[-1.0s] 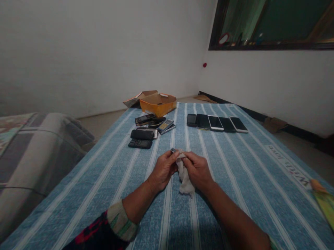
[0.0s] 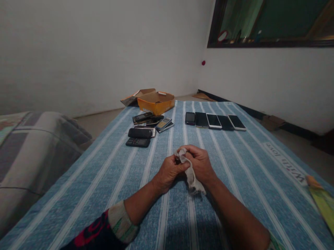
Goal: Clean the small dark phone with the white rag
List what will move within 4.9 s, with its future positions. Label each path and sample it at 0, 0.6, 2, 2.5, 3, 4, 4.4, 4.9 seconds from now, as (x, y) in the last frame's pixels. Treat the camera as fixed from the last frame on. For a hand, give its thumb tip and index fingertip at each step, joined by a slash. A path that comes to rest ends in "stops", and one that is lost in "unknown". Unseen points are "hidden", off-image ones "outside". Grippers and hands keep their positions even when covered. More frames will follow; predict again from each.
small dark phone: (177, 158) (179, 160) (180, 160) (182, 162) (184, 162) hidden hidden hidden
white rag: (190, 174) (191, 173) (190, 171) (190, 170) (187, 166) (184, 162) stops
left hand: (191, 163)/(189, 160) (190, 165)/(189, 159) (187, 159)/(184, 150) (183, 154)/(182, 152) (184, 155)/(182, 151) (189, 166)/(188, 156) stops
right hand: (182, 153)/(178, 153) (183, 152)/(179, 153) (183, 152)/(176, 149) (183, 159)/(174, 150) (187, 158)/(178, 153) (182, 157)/(173, 160) stops

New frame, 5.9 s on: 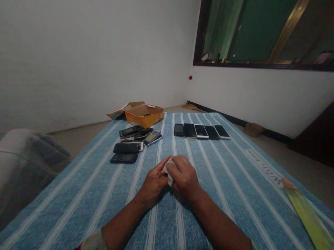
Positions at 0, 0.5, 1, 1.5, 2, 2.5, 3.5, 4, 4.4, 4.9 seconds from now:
small dark phone: hidden (185, 170) (183, 171) (183, 169) (184, 170) (185, 172) (180, 169) (173, 174) (176, 170) (177, 169)
white rag: (169, 172) (165, 179) (161, 174) (192, 181) (163, 172) (166, 174) (196, 181) (179, 165) (199, 182) (197, 178)
left hand: (176, 178)/(172, 156) (169, 177)/(168, 158) (167, 176)/(166, 159) (166, 179)/(165, 158) (166, 178)/(163, 158) (170, 175)/(167, 162) (170, 173)/(165, 166) stops
right hand: (167, 169)/(166, 171) (164, 175)/(159, 173) (160, 175)/(159, 180) (164, 176)/(158, 174) (164, 175)/(155, 171) (169, 177)/(164, 178) (170, 173)/(165, 173) (179, 169)/(173, 168) (175, 171)/(170, 169) (174, 173)/(168, 170)

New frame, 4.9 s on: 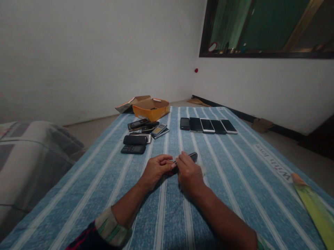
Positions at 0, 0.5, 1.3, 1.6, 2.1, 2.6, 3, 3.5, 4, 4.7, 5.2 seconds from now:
small dark phone: (184, 160) (187, 159) (182, 163) (184, 160) (176, 166) (177, 162) (179, 160) (178, 159) (176, 162) (184, 159) (181, 163)
white rag: (202, 169) (199, 168) (195, 174) (192, 165) (177, 155) (178, 153) (183, 161) (185, 174) (183, 170) (176, 158) (186, 163)
left hand: (178, 165)/(173, 159) (178, 166)/(173, 159) (177, 165)/(174, 160) (180, 170)/(179, 163) (180, 168)/(182, 168) (179, 168)/(183, 168) (179, 167)/(184, 165) (179, 168)/(183, 166) (178, 168)/(183, 165) (177, 168)/(182, 167) (177, 170)/(184, 163)
right hand: (180, 163)/(174, 161) (178, 165)/(171, 164) (196, 153)/(190, 150) (197, 153)/(188, 147) (178, 164)/(170, 157) (182, 161)/(175, 153) (189, 157)/(178, 149) (190, 159)/(180, 148) (185, 161)/(174, 152) (179, 162)/(173, 158) (188, 157)/(183, 153)

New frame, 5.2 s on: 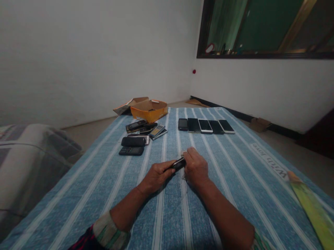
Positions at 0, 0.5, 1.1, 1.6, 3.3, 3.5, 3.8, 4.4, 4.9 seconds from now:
white rag: (184, 164) (176, 159) (184, 167) (180, 156) (178, 158) (184, 173) (183, 173) (185, 167) (183, 167)
left hand: (175, 171)/(182, 164) (175, 170)/(180, 166) (174, 170)/(181, 163) (175, 170)/(181, 163) (175, 165)/(179, 167) (175, 165)/(179, 166) (174, 164)/(180, 161) (171, 162)/(176, 163) (166, 160)/(170, 161)
right hand: (186, 157)/(181, 154) (178, 163)/(174, 157) (186, 159)/(182, 153) (182, 161)/(176, 156) (182, 162)/(174, 157) (187, 157)/(179, 153) (188, 159)/(179, 162) (192, 156)/(186, 150) (188, 160)/(181, 158)

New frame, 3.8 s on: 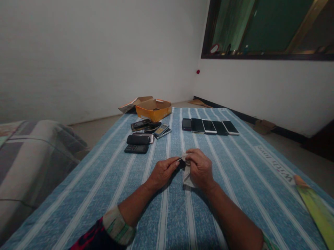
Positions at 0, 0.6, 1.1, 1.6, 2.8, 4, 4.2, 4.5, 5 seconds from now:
small dark phone: (181, 164) (181, 161) (179, 158) (176, 161) (176, 163) (184, 156) (185, 156) (176, 163) (186, 156)
white rag: (187, 172) (190, 166) (187, 166) (183, 162) (180, 163) (175, 168) (175, 166) (178, 164) (173, 167)
left hand: (178, 163)/(184, 160) (175, 161)/(180, 162) (170, 158)/(174, 160) (173, 159)/(175, 163) (173, 158)/(175, 163) (176, 155)/(174, 163) stops
right hand: (193, 159)/(184, 161) (196, 156)/(191, 149) (192, 159)/(185, 158) (187, 159)/(182, 152) (181, 160)/(177, 153) (175, 166)/(172, 157) (175, 163)/(172, 157) (179, 162)/(177, 153) (173, 166)/(170, 156)

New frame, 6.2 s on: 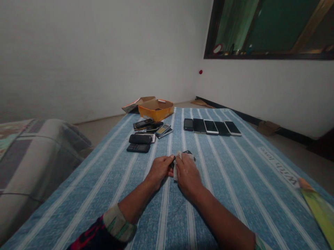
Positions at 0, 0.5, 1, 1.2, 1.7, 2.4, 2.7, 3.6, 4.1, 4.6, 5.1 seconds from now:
small dark phone: (183, 158) (186, 157) (186, 158) (187, 158) (183, 158) (177, 162) (179, 162) (183, 163) (179, 164) (183, 162) (184, 161)
white rag: (177, 167) (174, 168) (174, 170) (174, 171) (178, 166) (179, 164) (185, 160) (187, 156) (198, 154) (191, 156) (195, 160)
left hand: (177, 155)/(175, 164) (175, 156)/(175, 163) (176, 160)/(174, 163) (176, 164)/(175, 163) (177, 161)/(176, 162) (172, 158)/(175, 162) (174, 160)/(175, 162) (178, 164)/(181, 165) (178, 165)/(182, 163) (176, 163)/(181, 163) (175, 163)/(179, 163)
right hand: (177, 165)/(174, 156) (173, 170)/(165, 161) (176, 168)/(170, 160) (175, 168)/(170, 160) (179, 164)/(175, 162) (180, 159)/(175, 159) (188, 157)/(182, 155) (190, 157)/(185, 158) (181, 162)/(176, 163) (194, 156)/(188, 154) (199, 154)/(193, 149)

